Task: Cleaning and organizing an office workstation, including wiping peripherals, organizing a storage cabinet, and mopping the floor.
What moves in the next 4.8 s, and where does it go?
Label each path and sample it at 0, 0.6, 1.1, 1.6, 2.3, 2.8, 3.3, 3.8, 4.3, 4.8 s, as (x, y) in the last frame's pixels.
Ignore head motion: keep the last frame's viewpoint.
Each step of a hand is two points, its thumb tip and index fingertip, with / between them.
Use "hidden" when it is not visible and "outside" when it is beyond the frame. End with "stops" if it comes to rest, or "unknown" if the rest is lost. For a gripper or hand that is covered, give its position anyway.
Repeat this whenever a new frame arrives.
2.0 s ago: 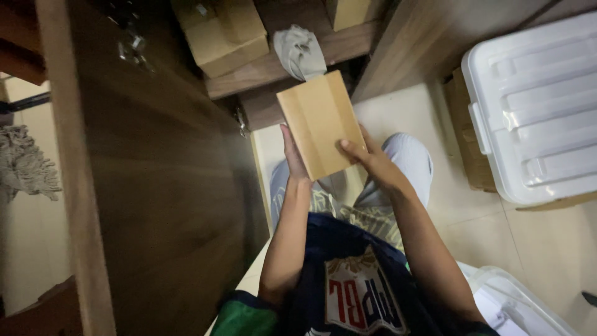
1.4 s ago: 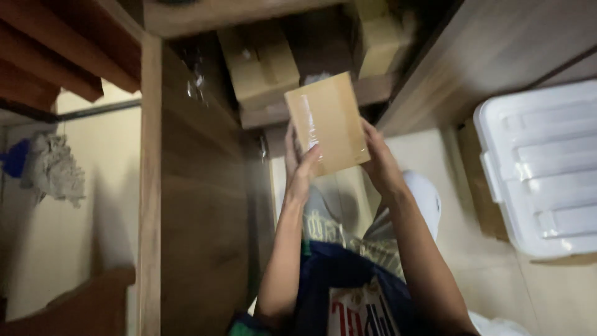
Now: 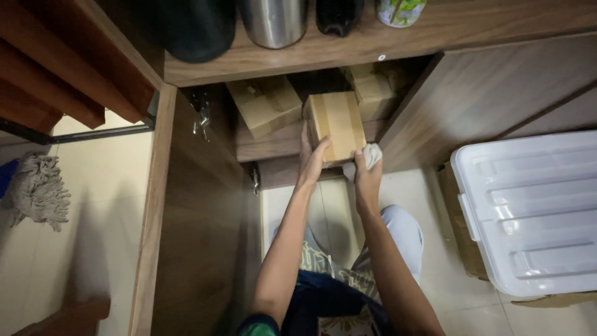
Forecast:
small taped cardboard box: (335, 126) (338, 127) (333, 117) (332, 94) (307, 105) stops
large cardboard box with printed flaps: (375, 91) (375, 91) (375, 91) (375, 91) (379, 73) (374, 84) (376, 88) (374, 85) (353, 95) (375, 140)
light grey cleaning cloth: (369, 157) (357, 164) (359, 168) (342, 134) (379, 116) (371, 123) (363, 131) (387, 113) (375, 106) hidden
left hand: (330, 136)/(306, 119) (305, 122)/(294, 103) (316, 159)/(315, 146) (334, 153)/(321, 119) (376, 103)/(371, 81) (370, 112)/(363, 98) (350, 109)/(345, 102) (343, 111)/(337, 103) (322, 108)/(325, 98) (309, 144)/(321, 130)
right hand: (360, 151)/(364, 145) (363, 143)/(356, 142) (371, 158)/(371, 152) (340, 146)/(342, 134) (363, 125)/(371, 112) (384, 107)/(362, 105) (370, 101)/(367, 98) (351, 102)/(382, 102) (329, 113)/(386, 103) (347, 195)/(374, 178)

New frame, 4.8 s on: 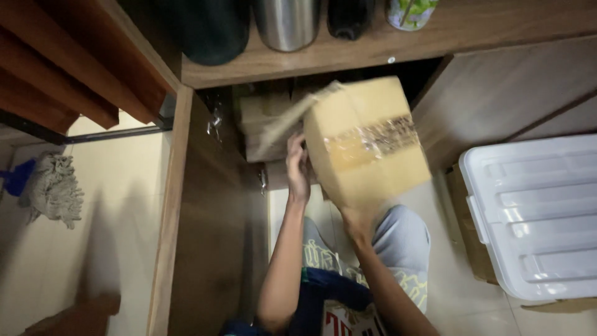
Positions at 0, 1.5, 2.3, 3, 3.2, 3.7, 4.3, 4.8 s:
large cardboard box with printed flaps: (364, 145) (319, 240) (320, 224) (324, 242) (329, 239) (337, 241) (342, 232) (335, 238)
left hand: (297, 149)/(309, 134) (322, 243)/(319, 216) (356, 284)/(325, 238) (355, 280)/(339, 240) (359, 283)/(339, 236) (317, 250)/(292, 203) (294, 232)/(265, 207) (310, 249)/(324, 221)
right hand: (338, 198)/(365, 182) (361, 266)/(348, 261) (341, 266)/(334, 264) (347, 265)/(337, 260) (350, 264)/(339, 263) (349, 271)/(353, 256) (352, 265)/(356, 254) (347, 266)/(358, 257)

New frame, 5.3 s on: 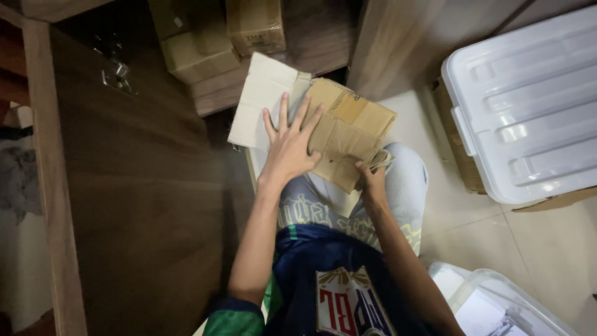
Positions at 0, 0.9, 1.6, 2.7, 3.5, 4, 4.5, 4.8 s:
large cardboard box with printed flaps: (334, 129) (351, 122) (352, 79) outside outside outside stops
light grey cleaning cloth: (380, 161) (384, 159) (381, 138) hidden (322, 7) (351, 43) (245, 102) (86, 167)
wooden cabinet door: (135, 187) (135, 187) (135, 187) (135, 187) (135, 187) (135, 187) (135, 187) outside
left hand: (314, 154)/(323, 105) (318, 125)/(279, 90) (367, 140)/(326, 79) outside outside outside (243, 145)/(236, 129) (118, 311)/(102, 315)
right hand: (359, 162)/(367, 154) (356, 163)/(367, 157) (361, 135)/(365, 125) outside (338, 16)/(345, 6) (374, 35)/(365, 35) (247, 95)/(257, 94) (105, 158)/(23, 148)

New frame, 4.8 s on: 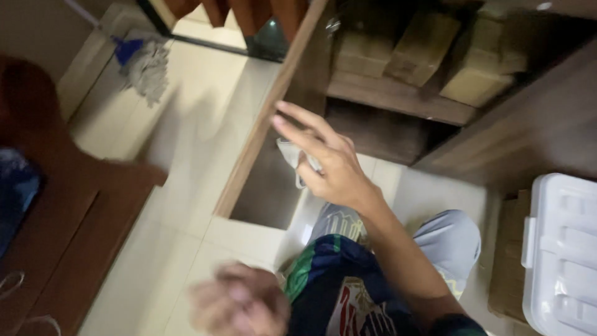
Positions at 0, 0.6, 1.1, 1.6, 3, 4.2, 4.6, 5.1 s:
light grey cleaning cloth: (296, 159) (348, 204) outside outside (588, 165) (503, 225) (591, 224) outside
wooden cabinet door: (280, 131) (320, 146) (467, 127) (501, 72) outside stops
left hand: (253, 299)/(239, 294) (348, 285)/(341, 280) outside outside (552, 145)/(531, 145) (495, 171)/(495, 195) (555, 197)/(564, 169) outside
right hand: (305, 157)/(275, 122) (342, 211)/(316, 200) outside outside outside (523, 204)/(513, 192) outside outside

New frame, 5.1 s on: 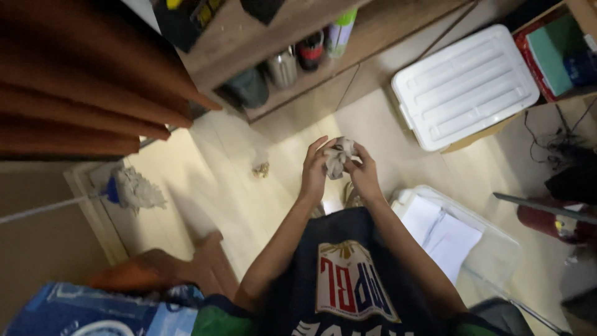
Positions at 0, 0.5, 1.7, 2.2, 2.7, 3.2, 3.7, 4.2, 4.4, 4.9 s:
light grey cleaning cloth: (339, 156) (307, 36) hidden hidden hidden hidden hidden hidden hidden hidden
string mop with white and blue handle: (131, 189) (131, 189) (131, 189) (131, 189) (131, 189) (203, 288) (226, 288) (198, 299) (180, 319) (146, 332)
left hand: (326, 157)/(327, 137) (308, 110)/(297, 87) (153, 222)/(147, 212) (116, 284)/(108, 277) (103, 334)/(88, 329) (144, 306)/(129, 304) (163, 301)/(147, 296) (204, 301)/(197, 296) (202, 316)/(201, 311) (171, 327)/(172, 321)
right hand: (344, 162)/(345, 145) (325, 59)/(325, 37) (161, 208)/(149, 200) (114, 273)/(109, 267) (114, 312)/(102, 303) (124, 279)/(117, 263) (135, 259)/(141, 250) outside outside outside

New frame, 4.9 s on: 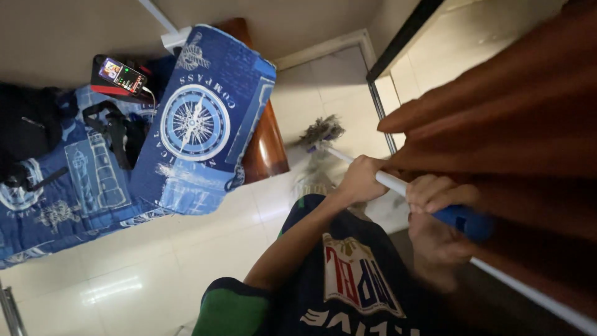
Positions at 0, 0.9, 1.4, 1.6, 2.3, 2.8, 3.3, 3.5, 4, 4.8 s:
string mop with white and blue handle: (322, 138) (334, 40) (338, 64) (335, 113) (379, 261) (349, 335) outside outside (352, 294) (353, 302)
left hand: (392, 180)/(393, 176) (365, 121)/(348, 126) (348, 156)/(333, 154) (333, 192)/(318, 189) (333, 311)/(325, 302) outside outside outside (303, 329)/(303, 329) outside
right hand: (468, 251)/(435, 205) (392, 113)/(384, 139) (374, 161)/(359, 187) (362, 210)/(348, 231) outside outside outside outside outside outside

